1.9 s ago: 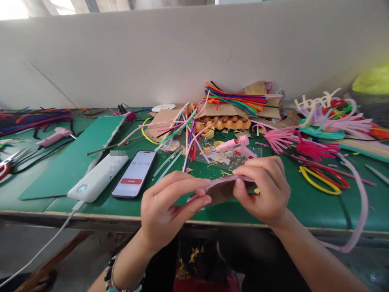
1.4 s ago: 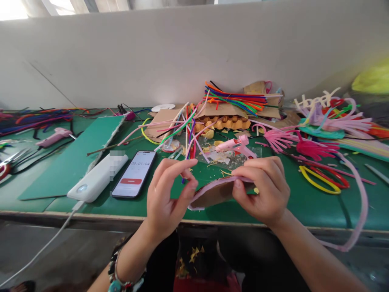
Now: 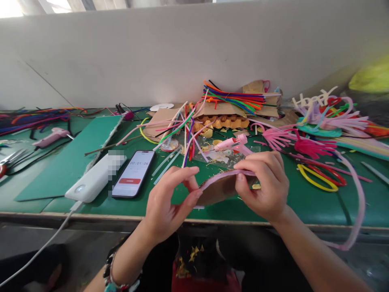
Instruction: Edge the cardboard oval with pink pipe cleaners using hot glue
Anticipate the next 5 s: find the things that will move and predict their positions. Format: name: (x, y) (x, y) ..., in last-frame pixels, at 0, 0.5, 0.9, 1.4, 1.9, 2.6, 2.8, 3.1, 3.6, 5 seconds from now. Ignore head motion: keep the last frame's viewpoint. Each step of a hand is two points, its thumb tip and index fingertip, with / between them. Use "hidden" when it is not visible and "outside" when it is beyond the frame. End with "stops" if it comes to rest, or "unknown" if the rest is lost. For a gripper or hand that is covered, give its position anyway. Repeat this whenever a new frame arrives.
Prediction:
brown cardboard oval: (220, 189) (218, 193) (218, 193) (217, 193) (217, 194) (217, 195) (217, 196) stops
long pale pink pipe cleaner: (227, 174) (225, 178) (226, 177) (225, 178) (224, 181) (224, 184) stops
left hand: (197, 190)/(204, 169) (164, 156)/(167, 149) (172, 158)/(171, 150) (200, 180)/(214, 177) (207, 183)/(208, 187) (207, 186)/(210, 189) (206, 186)/(206, 192) (201, 180)/(201, 188) (204, 181)/(203, 189) (193, 171)/(203, 187)
right hand: (238, 171)/(235, 171) (238, 174)/(233, 175) (237, 175)/(233, 176) (235, 176)/(232, 176) (234, 177)/(230, 177) (234, 180)/(229, 180) stops

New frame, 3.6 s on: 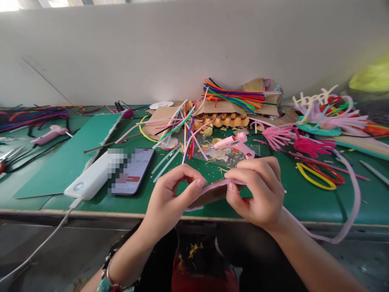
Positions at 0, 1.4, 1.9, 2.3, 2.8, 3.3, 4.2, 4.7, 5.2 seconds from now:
brown cardboard oval: (215, 195) (213, 195) (213, 194) (214, 194) (214, 194) (213, 194) (216, 185) (222, 174) (220, 186)
long pale pink pipe cleaner: (222, 182) (222, 182) (221, 181) (222, 181) (222, 180) (221, 180) (220, 181) (223, 181) (233, 169)
left hand: (203, 179)/(202, 187) (192, 169)/(202, 184) (181, 161)/(180, 178) (160, 149)/(164, 175) (144, 147)/(148, 163) (216, 203)/(219, 181) (212, 190)/(219, 186) (210, 189)/(217, 183) (200, 178)/(194, 195)
right hand: (232, 179)/(226, 180) (232, 178)/(226, 179) (232, 178)/(228, 180) (234, 179)/(227, 178) (233, 178)/(228, 177) (230, 178)/(228, 177) (223, 180)/(233, 179) (225, 179)/(233, 177) (245, 166)/(244, 169)

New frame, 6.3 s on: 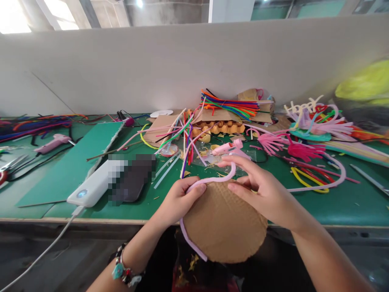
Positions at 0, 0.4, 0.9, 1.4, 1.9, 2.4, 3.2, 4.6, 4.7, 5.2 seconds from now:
brown cardboard oval: (224, 221) (248, 242) (256, 244) (269, 245) (292, 239) (290, 247) (284, 246) (270, 243) (271, 239) (272, 225)
long pale pink pipe cleaner: (231, 174) (248, 175) (253, 178) (258, 176) (275, 169) (269, 168) (266, 168) (261, 170) (262, 169) (263, 162)
left hand: (207, 183)/(195, 197) (175, 164)/(161, 180) (187, 189)/(190, 194) (218, 215)/(236, 200) (169, 173)/(173, 190) (217, 255)/(212, 260) (221, 256)/(207, 258) (229, 249)/(216, 258) (203, 207)/(229, 228) (189, 218)/(198, 166)
right hand: (229, 184)/(220, 162) (245, 185)/(235, 157) (249, 185)/(239, 161) (250, 183)/(243, 160) (268, 175)/(260, 153) (263, 174)/(255, 155) (261, 176)/(253, 159) (257, 178)/(250, 159) (259, 177)/(252, 158) (258, 167)/(254, 156)

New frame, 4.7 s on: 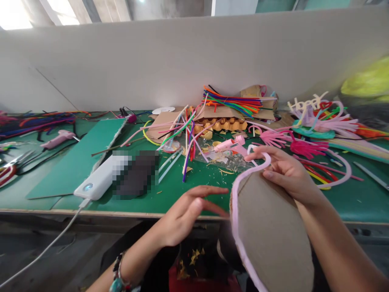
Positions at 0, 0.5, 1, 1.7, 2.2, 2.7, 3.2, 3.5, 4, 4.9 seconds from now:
brown cardboard oval: (273, 233) (274, 219) (228, 188) (219, 189) stops
long pale pink pipe cleaner: (264, 165) (265, 158) (239, 157) (256, 170) stops
left hand: (207, 199)/(232, 220) (194, 208)/(202, 161) (166, 170)/(202, 162) (221, 212)/(225, 208) (160, 167)/(186, 194) (190, 169)/(193, 191) (197, 171)/(198, 182) (243, 164)/(237, 136) (187, 124)/(193, 119) (208, 185)/(198, 158)
right hand: (262, 172)/(255, 154) (261, 162)/(257, 152) (233, 164)/(230, 156) (215, 189)/(211, 191) (274, 144)/(270, 145) (273, 156)/(276, 139) (290, 145)/(276, 127) (317, 135)/(251, 128) (290, 136)/(274, 133) (241, 147)/(238, 144)

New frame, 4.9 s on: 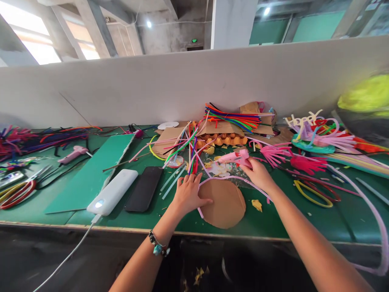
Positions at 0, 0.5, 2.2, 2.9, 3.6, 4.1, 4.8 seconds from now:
brown cardboard oval: (222, 204) (223, 217) (221, 214) stops
long pale pink pipe cleaner: (251, 184) (251, 184) (271, 192) (228, 146) (242, 150) stops
light pink hot glue gun: (238, 157) (266, 154) (355, 138) (321, 144) (243, 169) stops
left hand: (210, 201)/(200, 174) (211, 217)/(200, 187) (269, 194)/(260, 195) (227, 152)/(227, 155) unknown
right hand: (240, 164)/(238, 161) (256, 167)/(269, 169) (317, 149)/(330, 150) (293, 161)/(305, 163) (242, 181)/(251, 179) (240, 182)/(252, 180) (239, 179)/(254, 182)

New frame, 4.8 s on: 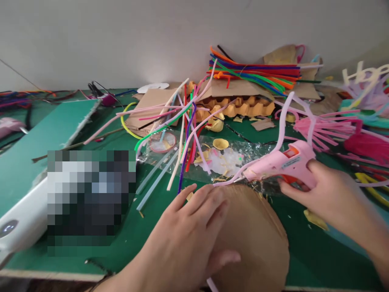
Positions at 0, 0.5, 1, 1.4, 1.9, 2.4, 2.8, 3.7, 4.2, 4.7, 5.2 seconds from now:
light pink hot glue gun: (286, 163) (284, 165) (285, 166) (284, 166) (286, 165) (288, 165) (290, 165) (295, 167) (313, 169) outside (267, 146)
left hand: (242, 257)/(232, 208) (237, 261)/(229, 208) (238, 254)/(229, 208) (236, 253)/(230, 209) (234, 253)/(229, 208) (232, 251)/(228, 208) (231, 252)/(229, 208) (228, 251)/(228, 208) (228, 248)/(230, 210) (230, 253)/(231, 212) (231, 260)/(224, 191)
right hand: (277, 177)/(309, 185) (282, 179)/(314, 188) (287, 174)/(319, 188) (290, 174)/(315, 190) (293, 175)/(320, 191) (298, 177)/(323, 193) (299, 179)/(325, 192) (304, 180)/(331, 195) (311, 182)/(354, 199) (387, 132)/(383, 136) (277, 161)/(268, 148)

